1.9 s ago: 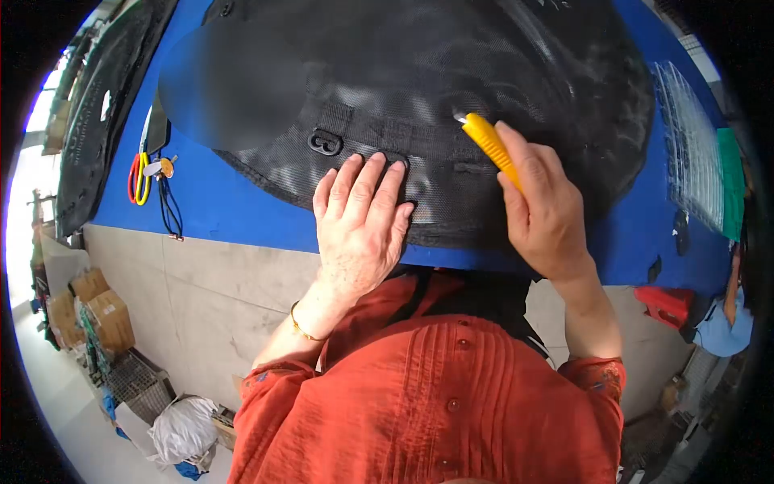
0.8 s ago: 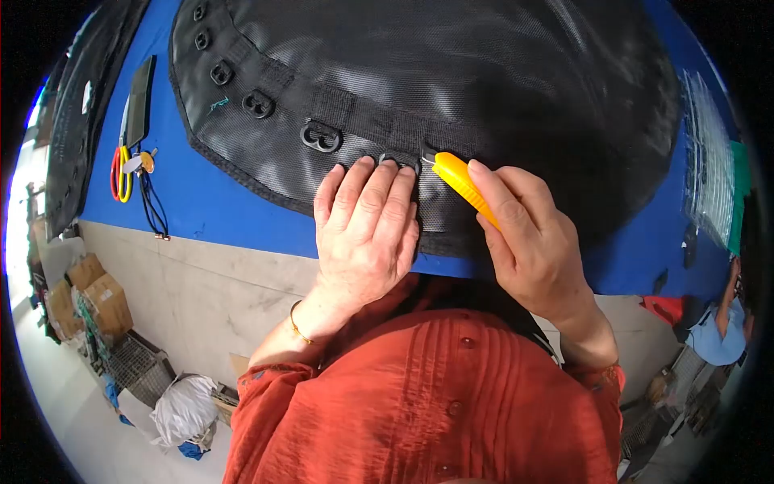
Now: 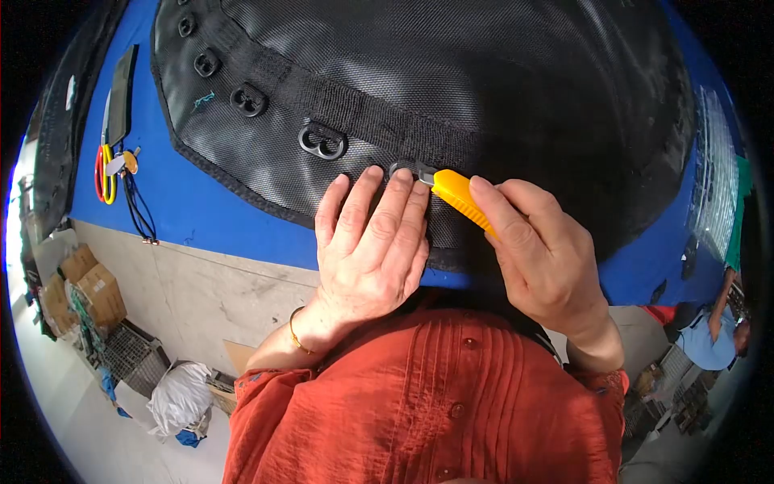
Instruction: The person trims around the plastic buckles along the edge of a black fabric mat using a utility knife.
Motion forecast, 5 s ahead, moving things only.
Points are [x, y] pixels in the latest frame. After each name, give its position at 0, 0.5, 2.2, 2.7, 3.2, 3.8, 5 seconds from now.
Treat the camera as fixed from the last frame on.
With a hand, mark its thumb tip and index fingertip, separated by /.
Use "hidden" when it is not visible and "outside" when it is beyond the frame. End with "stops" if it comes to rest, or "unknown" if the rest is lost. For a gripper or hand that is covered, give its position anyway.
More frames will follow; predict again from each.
yellow utility knife: [467, 202] [499, 185] hidden hidden [526, 40] [551, 49] [543, 50]
right hand: [498, 224]/[481, 181] [517, 236]/[517, 167] unknown

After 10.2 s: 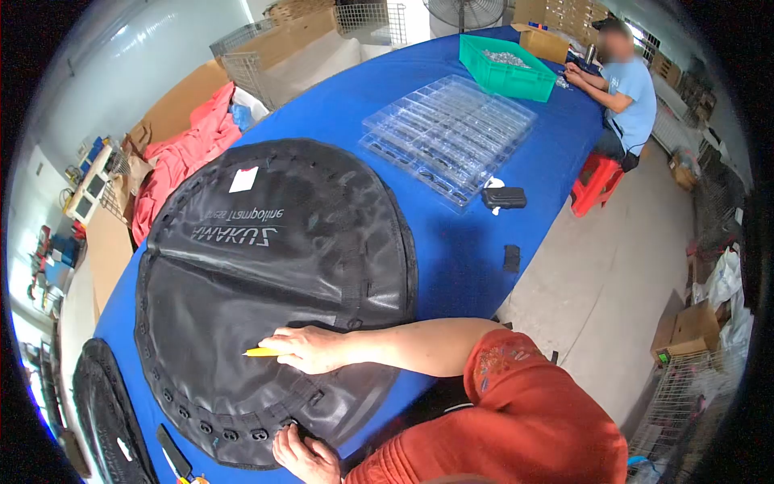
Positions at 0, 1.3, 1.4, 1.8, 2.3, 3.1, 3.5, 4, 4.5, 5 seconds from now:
yellow utility knife: [265, 352] [267, 322] stops
left hand: [309, 438]/[291, 424] outside outside outside outside/[437, 481] [374, 443]/[361, 462] [327, 440]/[335, 459] [338, 439]/[337, 454] [314, 443]/[303, 438] [315, 436]/[295, 426]
right hand: [281, 364]/[263, 344] [269, 332]/[257, 321] stops

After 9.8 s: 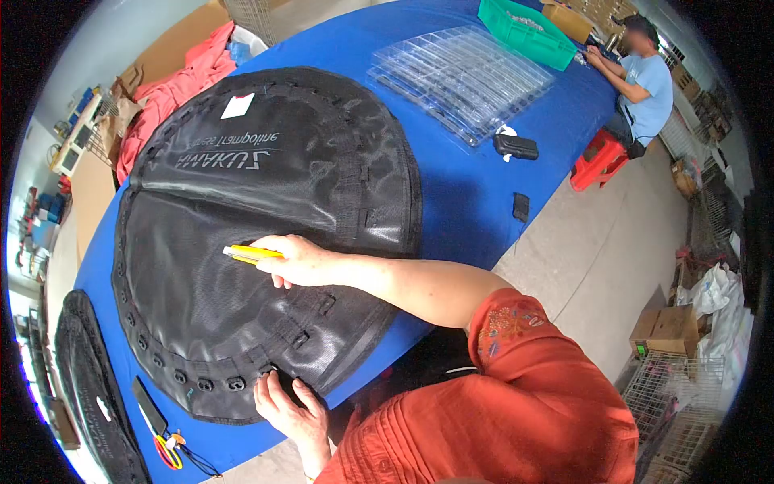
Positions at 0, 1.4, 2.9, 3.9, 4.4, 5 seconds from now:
yellow utility knife: [256, 254] [256, 255] [284, 343] [276, 353] [276, 354] [271, 357]
right hand: [255, 264]/[245, 254] [256, 265]/[245, 255] [295, 344]/[272, 337] [299, 356]/[288, 348] [299, 354]/[283, 348] [286, 357]/[269, 347]

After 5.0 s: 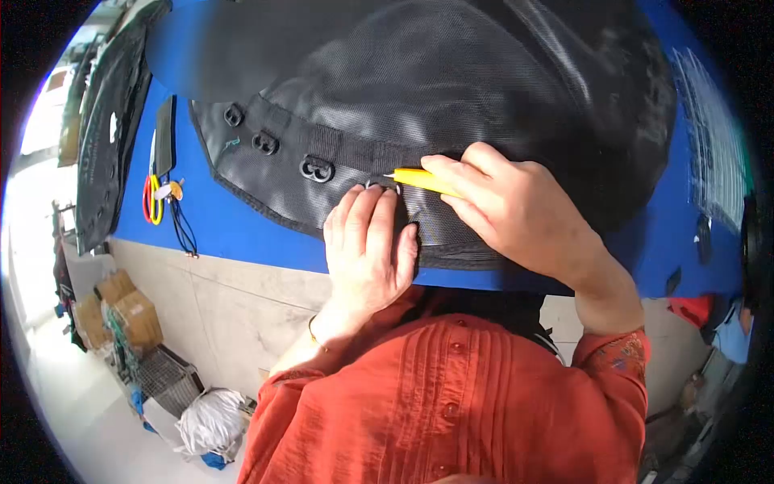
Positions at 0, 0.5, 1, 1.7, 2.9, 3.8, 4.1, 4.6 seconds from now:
yellow utility knife: [429, 183] [443, 182] [448, 197] [448, 192] [456, 194] [457, 197] [452, 195] [447, 191]
left hand: [411, 227]/[390, 189] [423, 229]/[404, 189] [426, 230]/[411, 190] stops
right hand: [452, 202]/[440, 169] [472, 200]/[451, 163] [482, 214]/[453, 177] [479, 208]/[450, 173] [494, 210]/[458, 175] [488, 209]/[458, 174] stops

